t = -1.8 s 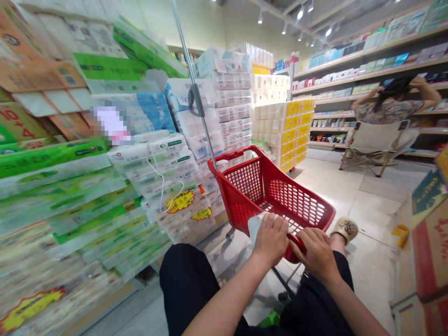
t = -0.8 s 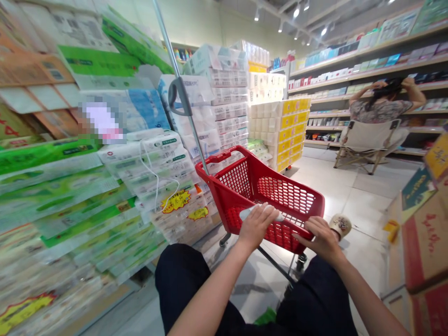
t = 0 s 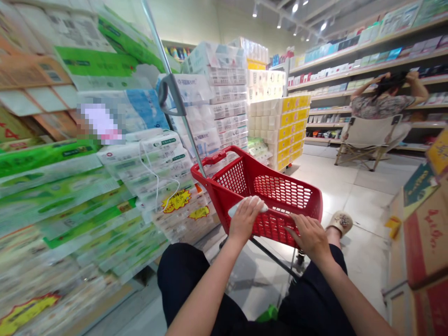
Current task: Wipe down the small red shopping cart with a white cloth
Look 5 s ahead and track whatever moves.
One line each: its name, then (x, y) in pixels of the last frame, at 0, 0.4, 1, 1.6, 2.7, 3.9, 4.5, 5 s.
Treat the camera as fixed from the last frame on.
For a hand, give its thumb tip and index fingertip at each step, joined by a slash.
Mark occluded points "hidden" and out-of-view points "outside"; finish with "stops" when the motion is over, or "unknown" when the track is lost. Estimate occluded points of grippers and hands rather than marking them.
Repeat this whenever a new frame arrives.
white cloth: (238, 208) (230, 208) (233, 209) (253, 220) (236, 216) (233, 210) (226, 209) (230, 193)
left hand: (254, 215)/(263, 203) (247, 212)/(255, 199) (251, 214)/(258, 201) (277, 225)/(282, 211) (260, 219)/(266, 205) (251, 210)/(258, 196) (242, 208)/(249, 195) (230, 204)/(235, 190)
right hand: (290, 227)/(290, 217) (292, 223)/(293, 213) (290, 225)/(291, 213) (290, 226)/(290, 215) (274, 220)/(275, 209) (265, 217)/(267, 201) (264, 217)/(265, 201) (263, 217)/(263, 201)

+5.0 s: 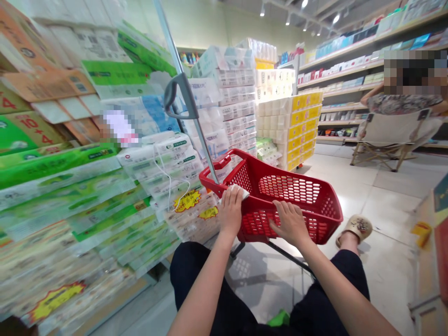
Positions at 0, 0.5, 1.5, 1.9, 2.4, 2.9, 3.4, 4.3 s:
white cloth: (239, 193) (238, 192) (256, 218) (243, 216) (260, 226) (276, 231) (261, 228) (276, 233)
right hand: (273, 219)/(273, 202) (272, 219)/(272, 203) (261, 209)/(263, 201) (242, 200)/(239, 193) (256, 207)/(257, 202) (280, 216)/(275, 208) (259, 207)/(258, 202) (273, 213)/(275, 214)

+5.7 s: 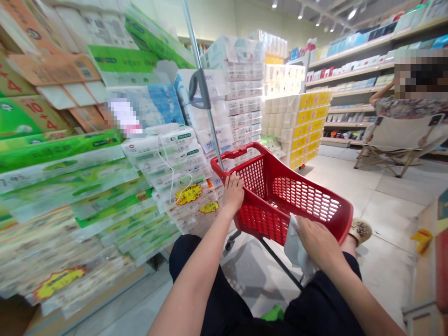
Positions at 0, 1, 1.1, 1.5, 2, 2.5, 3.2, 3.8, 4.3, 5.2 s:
white cloth: (296, 245) (261, 236) (261, 235) (280, 254) (272, 246) (276, 253) (265, 258) (282, 252) (265, 247) (282, 247)
left hand: (242, 189)/(246, 184) (253, 196)/(255, 196) (253, 195)/(255, 195) (253, 195)/(255, 195) (268, 206)/(265, 202) (258, 199)/(262, 195) (266, 209)/(265, 205) (256, 200)/(261, 202) (257, 199)/(262, 200) (254, 195)/(258, 197)
right hand: (296, 227)/(296, 222) (264, 214)/(262, 215) (263, 212)/(260, 212) (282, 238)/(279, 230) (277, 227)/(278, 230) (279, 239)/(275, 235) (266, 236)/(269, 240) (286, 238)/(282, 229) (264, 232)/(263, 228) (277, 229)/(285, 229)

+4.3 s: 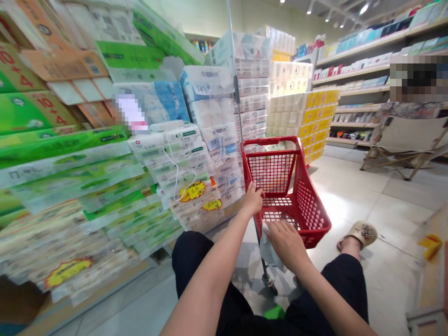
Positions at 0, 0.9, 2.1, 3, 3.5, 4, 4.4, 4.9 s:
small red shopping cart: (283, 191) (283, 190) (279, 190) (281, 190) (279, 190) (276, 191) stops
white cloth: (269, 246) (286, 247) (301, 231) (299, 245) (308, 235) (299, 247) (305, 227) (300, 216)
left hand: (260, 198)/(266, 199) (257, 194)/(262, 196) (265, 206)/(266, 210) (267, 210)/(265, 216) (265, 210)/(263, 216) (261, 209)/(259, 215) (257, 208)/(255, 215) (250, 206)/(248, 215)
right hand: (268, 231)/(267, 227) (281, 229)/(289, 229) (285, 233)/(282, 215) (301, 226)/(299, 217) (302, 205)/(298, 201) (302, 220)/(303, 217) (304, 204)/(305, 202) (294, 197)/(290, 196)

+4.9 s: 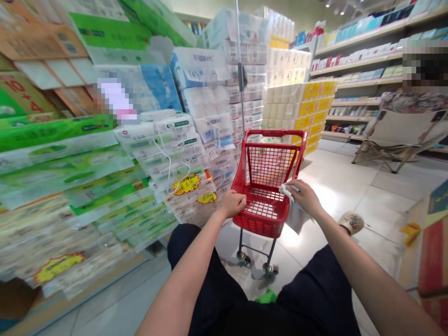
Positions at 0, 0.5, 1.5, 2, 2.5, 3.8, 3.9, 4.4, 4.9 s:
small red shopping cart: (268, 183) (267, 184) (267, 178) (269, 176) (276, 178) stops
white cloth: (293, 207) (277, 227) (271, 204) (267, 205) (274, 203) (302, 189) (299, 192) (298, 198) (302, 190)
left hand: (245, 199)/(243, 207) (238, 196)/(237, 204) (256, 211)/(251, 203) (252, 210)/(246, 209) (252, 206)/(247, 202) (250, 201)/(246, 199) (250, 201)/(246, 200) (242, 202)/(240, 200) (242, 201)/(239, 200)
right hand: (288, 189)/(285, 188) (274, 206)/(273, 206) (268, 190)/(268, 188) (265, 189)/(267, 188) (274, 186)/(274, 184) (300, 175)/(298, 170) (300, 176)/(298, 170) (297, 183)/(292, 175) (308, 177)/(304, 167)

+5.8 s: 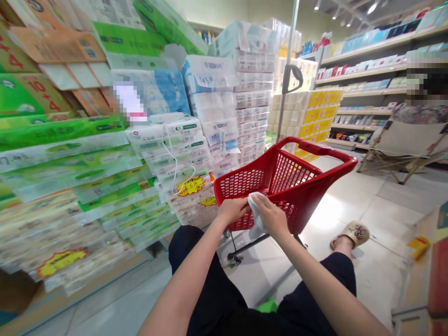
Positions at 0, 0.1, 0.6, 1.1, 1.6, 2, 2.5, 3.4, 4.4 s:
small red shopping cart: (281, 187) (280, 187) (282, 187) (280, 187) (278, 189) (280, 189) (278, 188) (272, 193) (271, 192)
white cloth: (256, 217) (255, 217) (273, 215) (289, 222) (285, 223) (276, 227) (286, 221) (294, 220) (300, 217)
left hand: (250, 208)/(249, 204) (250, 208)/(249, 204) (256, 210)/(251, 207) (263, 213)/(254, 205) (263, 213)/(256, 207) (263, 212)/(258, 205) (264, 212)/(258, 206) (252, 211)/(244, 207) (267, 207)/(260, 202)
right hand: (260, 208)/(253, 196) (260, 209)/(252, 197) (272, 206)/(270, 194) (290, 205)/(280, 192) (286, 210)/(273, 196) (280, 214)/(269, 196) (291, 209)/(279, 191) (296, 204)/(286, 187) (299, 203)/(288, 187)

